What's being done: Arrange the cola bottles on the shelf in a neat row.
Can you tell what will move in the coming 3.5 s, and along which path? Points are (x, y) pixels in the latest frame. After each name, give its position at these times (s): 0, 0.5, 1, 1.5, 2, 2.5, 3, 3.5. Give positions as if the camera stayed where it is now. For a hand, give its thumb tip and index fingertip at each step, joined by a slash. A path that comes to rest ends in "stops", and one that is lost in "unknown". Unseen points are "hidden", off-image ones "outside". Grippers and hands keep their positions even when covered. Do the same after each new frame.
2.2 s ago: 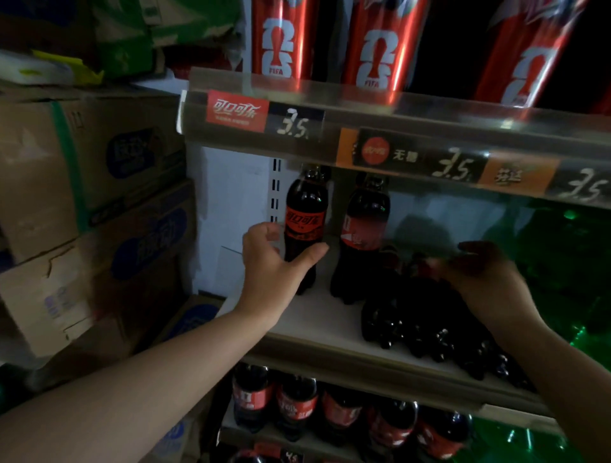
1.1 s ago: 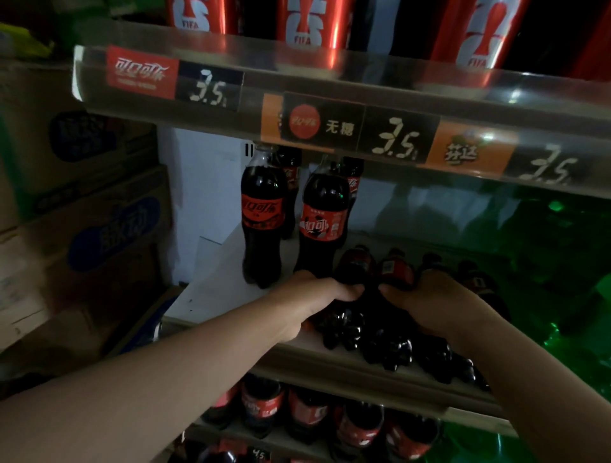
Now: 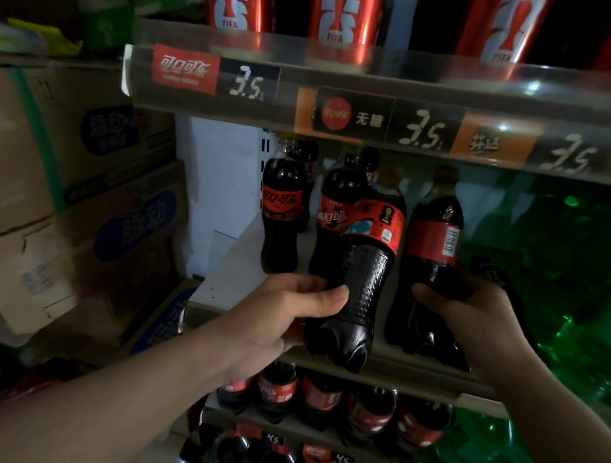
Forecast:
cola bottle with blue patch on red label: (361, 267) (380, 252) (370, 246) (373, 245) (377, 246) (385, 245) (412, 219) (410, 195)
cola bottle with black-lettered red label: (428, 263) (444, 262) (441, 261) (443, 264) (442, 263) (444, 258) (457, 221) (446, 198)
left hand: (346, 302)/(360, 301) (367, 306)/(370, 268) (370, 306)/(359, 248) (370, 303)/(358, 249) (380, 307)/(359, 263) (384, 296)/(371, 254) (395, 268)/(388, 225) (398, 225)/(391, 202)
right hand: (411, 290)/(421, 272) (411, 301)/(439, 269) (400, 306)/(447, 265) (411, 295)/(447, 245) (420, 297)/(444, 249) (424, 291)/(441, 261) (437, 251)/(441, 229) (433, 213)/(441, 199)

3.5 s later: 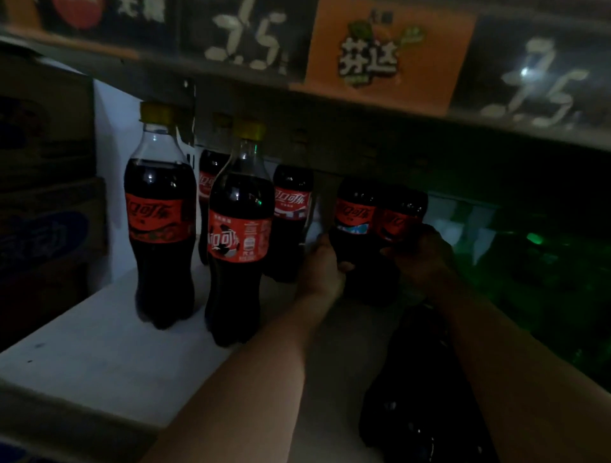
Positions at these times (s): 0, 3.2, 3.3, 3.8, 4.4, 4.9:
cola bottle with black-lettered red label: (394, 230) (423, 229) stops
cola bottle with white-lettered FIFA label: (406, 382) (314, 358) (320, 354) (352, 289) (358, 286) (353, 288)
cola bottle with white-lettered FIFA label: (463, 401) (451, 392) (448, 380) (460, 325) (484, 346) (475, 339)
left hand: (341, 262)/(334, 233) (346, 315)/(328, 317) (348, 309)/(330, 311) (347, 306)/(347, 259) (375, 347)/(345, 270) (341, 334)/(334, 282)
right hand: (381, 248)/(392, 232) (426, 338)/(439, 342) (424, 335)/(440, 335) (425, 336)/(493, 290) (418, 372)/(517, 339) (454, 391)/(472, 351)

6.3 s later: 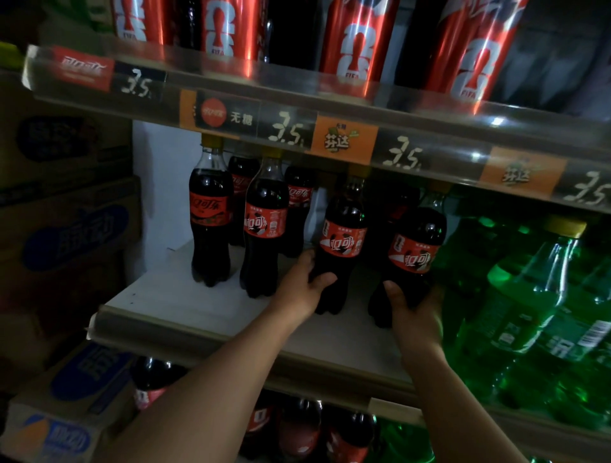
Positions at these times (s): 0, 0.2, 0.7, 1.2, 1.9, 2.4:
left hand: (333, 271)/(323, 245) (332, 272)/(323, 246) (333, 273)/(326, 247) (269, 265)/(244, 250) (271, 271)/(258, 257) (260, 264)/(239, 249)
right hand: (390, 281)/(422, 276) (390, 280)/(423, 274) (387, 282)/(422, 273) (374, 295)/(416, 293) (370, 308)/(417, 304) (379, 307)/(424, 302)

